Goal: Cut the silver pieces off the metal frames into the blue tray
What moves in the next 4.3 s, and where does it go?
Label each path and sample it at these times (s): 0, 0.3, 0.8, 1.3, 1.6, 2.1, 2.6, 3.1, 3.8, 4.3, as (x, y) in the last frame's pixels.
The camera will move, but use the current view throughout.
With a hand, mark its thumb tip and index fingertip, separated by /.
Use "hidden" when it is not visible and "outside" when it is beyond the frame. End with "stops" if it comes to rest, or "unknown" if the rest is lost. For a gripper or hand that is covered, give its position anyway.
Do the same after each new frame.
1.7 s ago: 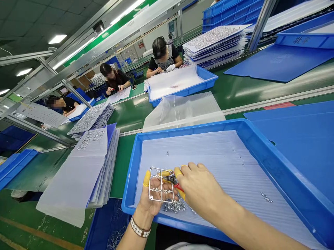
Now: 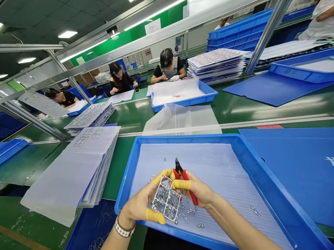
red-handled cutters: (183, 178) (180, 172) (170, 188) stops
silver metal frame: (167, 199) (161, 196) (160, 188) (160, 188) (160, 188) (161, 193) (160, 190) stops
left hand: (162, 227)/(166, 173) (160, 225)/(161, 170) (160, 208)/(156, 168) (160, 208)/(156, 168) (162, 208)/(157, 168) (161, 218)/(160, 172) (157, 211)/(158, 171) (158, 211)/(158, 170) (161, 211)/(159, 170) (161, 214)/(159, 171)
right hand: (173, 184)/(176, 181) (173, 176)/(170, 173) (173, 186)/(170, 180) (172, 186)/(170, 180) (172, 186)/(170, 179) (175, 187)/(174, 184) (173, 187)/(173, 181) (173, 186)/(172, 181) (173, 184)/(172, 181) (176, 186)/(174, 185)

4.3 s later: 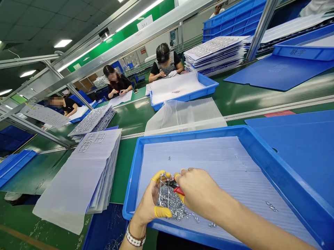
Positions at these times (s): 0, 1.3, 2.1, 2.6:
red-handled cutters: (177, 188) (175, 198) (181, 201) (180, 201)
silver metal frame: (166, 192) (164, 188) stops
left hand: (169, 218)/(164, 172) (166, 209)/(161, 170) (158, 202)/(156, 168) (161, 204)/(158, 169)
right hand: (182, 187)/(181, 185) (183, 198)/(178, 193) (186, 202)/(184, 196) (185, 202)/(183, 196)

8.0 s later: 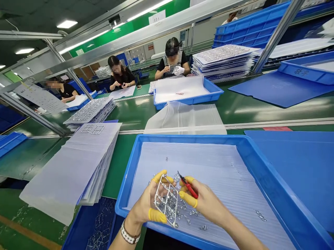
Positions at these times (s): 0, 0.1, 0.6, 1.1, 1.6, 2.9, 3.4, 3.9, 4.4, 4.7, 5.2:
red-handled cutters: (189, 187) (187, 187) (176, 187) (177, 187) (176, 187) (173, 197) (174, 196) (178, 195) (177, 201) stops
silver metal frame: (167, 201) (163, 196) (163, 193) (165, 193) (166, 192) (163, 189) (163, 188) stops
left hand: (163, 223)/(165, 172) (160, 215)/(161, 172) (165, 216)/(163, 173) (170, 216)/(166, 173) (170, 216)/(166, 173) (165, 211)/(161, 171) (166, 210)/(161, 170) (162, 206)/(158, 169) (157, 202)/(156, 168) (158, 204)/(156, 168) (160, 205)/(156, 167)
right hand: (180, 191)/(182, 188) (183, 191)/(182, 185) (179, 189)/(176, 183) (179, 190)/(178, 184) (180, 190)/(179, 183) (176, 197)/(176, 191) (178, 197)/(177, 192) (181, 198)/(180, 189) (181, 201)/(180, 196) (180, 201)/(180, 195) (178, 200)/(179, 194)

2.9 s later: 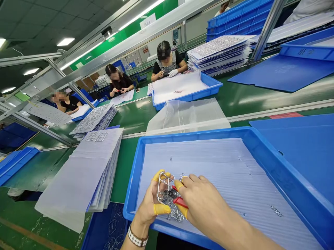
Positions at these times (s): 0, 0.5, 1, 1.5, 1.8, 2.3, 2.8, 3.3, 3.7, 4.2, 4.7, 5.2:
red-handled cutters: (177, 197) (178, 196) (183, 195) (183, 201) (183, 201) (181, 199) (184, 191) (182, 190) (183, 191) (194, 190) (191, 176) (190, 180)
silver metal frame: (166, 190) (167, 189) (165, 188) (163, 188) (164, 189) (164, 188) (162, 191) (164, 193) (165, 193) (167, 190) (174, 197) (174, 203)
left hand: (169, 213)/(164, 172) (171, 212)/(163, 171) (166, 207)/(161, 170) (161, 204)/(159, 169) (162, 206)/(159, 170) (164, 206)/(158, 169) (158, 206)/(158, 170) (161, 210)/(160, 170) (162, 209)/(160, 170) (177, 210)/(150, 174) (158, 185)/(176, 171) (162, 206)/(173, 176)
right hand: (181, 198)/(180, 192) (183, 197)/(181, 192) (186, 198)/(184, 189) (186, 202)/(185, 196) (186, 202)/(185, 195) (183, 201)/(184, 194) (187, 195)/(186, 187) (185, 193)/(186, 186) (187, 194)/(188, 189) (181, 190)/(185, 193) (184, 182)/(185, 183) (185, 186)/(181, 179)

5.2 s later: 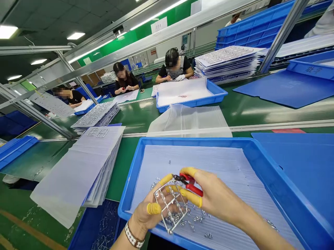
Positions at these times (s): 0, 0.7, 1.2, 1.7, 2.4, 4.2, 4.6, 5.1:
red-handled cutters: (189, 184) (178, 200) (177, 199) (177, 200) (180, 189) (214, 207) (205, 206) (209, 210)
silver metal frame: (172, 206) (166, 193) (166, 191) (167, 192) (167, 194) hidden hidden hidden
left hand: (159, 207)/(172, 179) (168, 213)/(166, 175) (169, 211)/(164, 173) (169, 211)/(164, 173) (168, 214)/(165, 174) (92, 240)/(94, 234) (165, 200)/(167, 200) (167, 195)/(169, 199)
right hand: (184, 190)/(180, 183) (182, 202)/(180, 198) (182, 201)/(180, 195) (183, 201)/(181, 197) (181, 191)/(181, 183) (205, 205)/(208, 200) (201, 207)/(200, 199) (207, 211)/(202, 202)

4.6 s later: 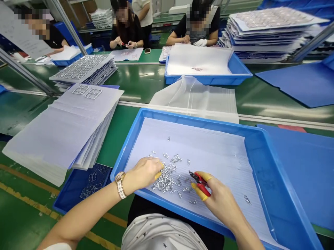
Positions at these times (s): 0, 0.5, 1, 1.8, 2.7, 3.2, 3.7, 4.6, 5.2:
red-handled cutters: (200, 182) (203, 186) (200, 184) (207, 177) (199, 174) (208, 170) (205, 170) (199, 172) (200, 175)
small silver piece: hidden hidden hidden (189, 177) (193, 168) (188, 166) (189, 165) (185, 162) (184, 163)
left hand: (161, 172)/(162, 173) (163, 168)/(164, 171) (168, 177)/(173, 177) (182, 174)/(185, 176) (190, 167)/(192, 166) (185, 167)/(184, 163) (186, 168)/(186, 166) (182, 164)/(184, 164) (182, 165)/(182, 166)
right hand: (196, 182)/(195, 175) (202, 187)/(197, 178) (196, 184)/(192, 175) (193, 176)/(194, 172) (189, 168)/(186, 164) (198, 165)/(194, 162) (195, 165)/(192, 162) (194, 173)/(192, 165) (195, 175)/(190, 170)

